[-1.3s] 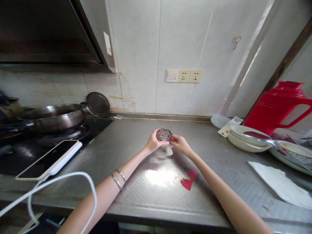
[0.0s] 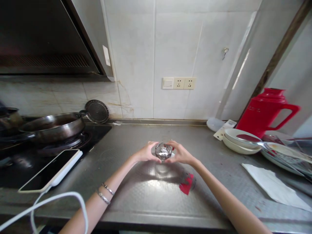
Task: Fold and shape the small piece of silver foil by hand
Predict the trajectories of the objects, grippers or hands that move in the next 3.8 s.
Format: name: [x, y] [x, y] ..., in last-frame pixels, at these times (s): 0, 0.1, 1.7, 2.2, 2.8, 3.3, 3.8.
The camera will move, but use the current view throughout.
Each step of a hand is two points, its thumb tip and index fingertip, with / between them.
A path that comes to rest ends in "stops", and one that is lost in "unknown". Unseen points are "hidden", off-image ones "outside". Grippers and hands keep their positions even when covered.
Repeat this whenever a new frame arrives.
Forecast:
small scalloped glass ashtray: [163, 151] [163, 152] [215, 156] [214, 158] stops
left hand: [161, 164]/[161, 144] [161, 164]/[161, 146] [215, 168]/[212, 154] unknown
right hand: [165, 163]/[163, 146] [165, 164]/[163, 147] [219, 167]/[211, 152] [218, 168]/[210, 154] [218, 168]/[210, 154] [212, 147]/[209, 139] [173, 146]/[170, 141]

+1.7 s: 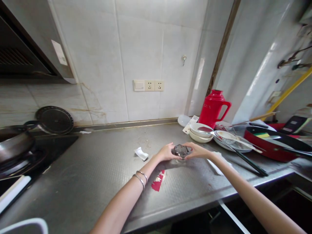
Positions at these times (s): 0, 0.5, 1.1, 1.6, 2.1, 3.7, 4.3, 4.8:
right hand: [185, 160]/[179, 147] [184, 161]/[179, 149] [184, 161]/[179, 149] [179, 143]/[177, 136] [147, 148]/[144, 143] [152, 147]/[150, 139] [188, 151]/[193, 133] [184, 161]/[185, 141]

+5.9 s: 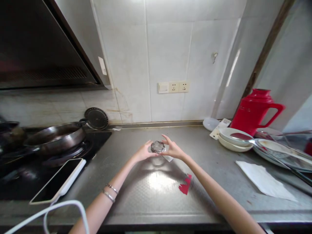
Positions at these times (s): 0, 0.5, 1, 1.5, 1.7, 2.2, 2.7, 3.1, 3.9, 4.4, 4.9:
small scalloped glass ashtray: [157, 148] [131, 153] stops
small folded white tissue: [168, 158] [168, 158] [168, 158] [168, 158] [168, 158] [168, 158] [166, 154] [157, 156] [131, 161] stops
left hand: [158, 156]/[154, 142] [130, 161]/[129, 148] [131, 162]/[130, 149] [130, 162]/[129, 149] [129, 166]/[127, 149] [152, 150]/[150, 141] [165, 150]/[165, 152] [152, 156]/[151, 158] [128, 165]/[125, 154] [130, 162]/[129, 155] [130, 163]/[131, 150]
right hand: [160, 156]/[162, 135] [132, 161]/[135, 140] [132, 162]/[135, 142] [132, 163]/[134, 142] [135, 159]/[136, 142] [169, 145]/[166, 145] [169, 157]/[167, 151] [163, 154]/[163, 155] [137, 161]/[137, 160] [133, 164]/[133, 149] [134, 163]/[132, 152]

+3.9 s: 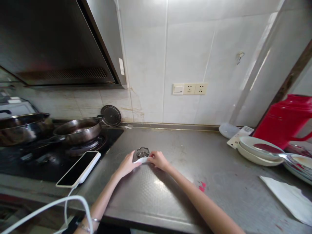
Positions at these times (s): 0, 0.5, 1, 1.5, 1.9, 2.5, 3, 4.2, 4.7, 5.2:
small scalloped glass ashtray: [143, 153] [143, 153] [142, 153] [158, 150] [179, 150] [180, 153] [180, 153] [180, 154] [181, 157] [181, 157]
small folded white tissue: [142, 160] [142, 159] [142, 159] [158, 155] [179, 155] [179, 159] [179, 159] [179, 161] [179, 151] [183, 149]
left hand: [140, 163]/[136, 152] [142, 160]/[141, 153] [141, 161]/[143, 149] [156, 158]/[156, 144] [177, 159]/[176, 145] [179, 162]/[178, 150] [179, 163]/[179, 152] [178, 164]/[177, 149] [177, 154]/[174, 142] [179, 149]/[179, 148]
right hand: [148, 160]/[148, 159] [144, 163]/[144, 148] [145, 162]/[143, 150] [161, 157]/[159, 145] [182, 158]/[180, 145] [183, 161]/[180, 148] [183, 162]/[180, 150] [184, 163]/[184, 153] [187, 153]/[188, 156] [186, 148]/[185, 150]

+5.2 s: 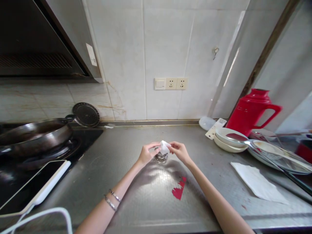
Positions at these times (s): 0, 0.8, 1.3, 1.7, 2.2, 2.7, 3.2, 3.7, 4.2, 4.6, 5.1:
small scalloped glass ashtray: [161, 157] [161, 157] [160, 154] [160, 153] [160, 154] [159, 154] [158, 154] [156, 154] stops
small folded white tissue: [164, 148] [164, 143] [159, 152] [159, 152] [159, 151] [159, 152] [157, 152] [156, 153] [155, 153] hidden hidden
left hand: [160, 148]/[161, 146] [162, 154]/[156, 142] [165, 164]/[157, 144] [164, 162]/[160, 148] [163, 162]/[160, 149] [163, 163]/[160, 149] [162, 162]/[159, 148] [158, 162]/[156, 149] stops
right hand: [167, 146]/[167, 148] [168, 145]/[168, 146] [168, 160]/[161, 160] [169, 163]/[160, 161] [169, 160]/[162, 158] [167, 160]/[159, 157] [167, 161]/[159, 160] [165, 160]/[159, 159] [161, 160]/[156, 157] stops

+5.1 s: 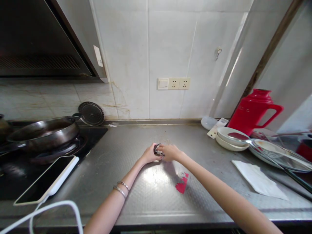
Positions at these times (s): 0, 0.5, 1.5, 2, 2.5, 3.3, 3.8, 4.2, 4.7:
right hand: [164, 158]/[158, 153] [163, 159]/[157, 153] [167, 160]/[161, 158] [166, 159]/[161, 155] [168, 159]/[159, 155] [168, 157]/[160, 154] [165, 158]/[161, 157] [165, 157]/[163, 155] [163, 159]/[162, 158]

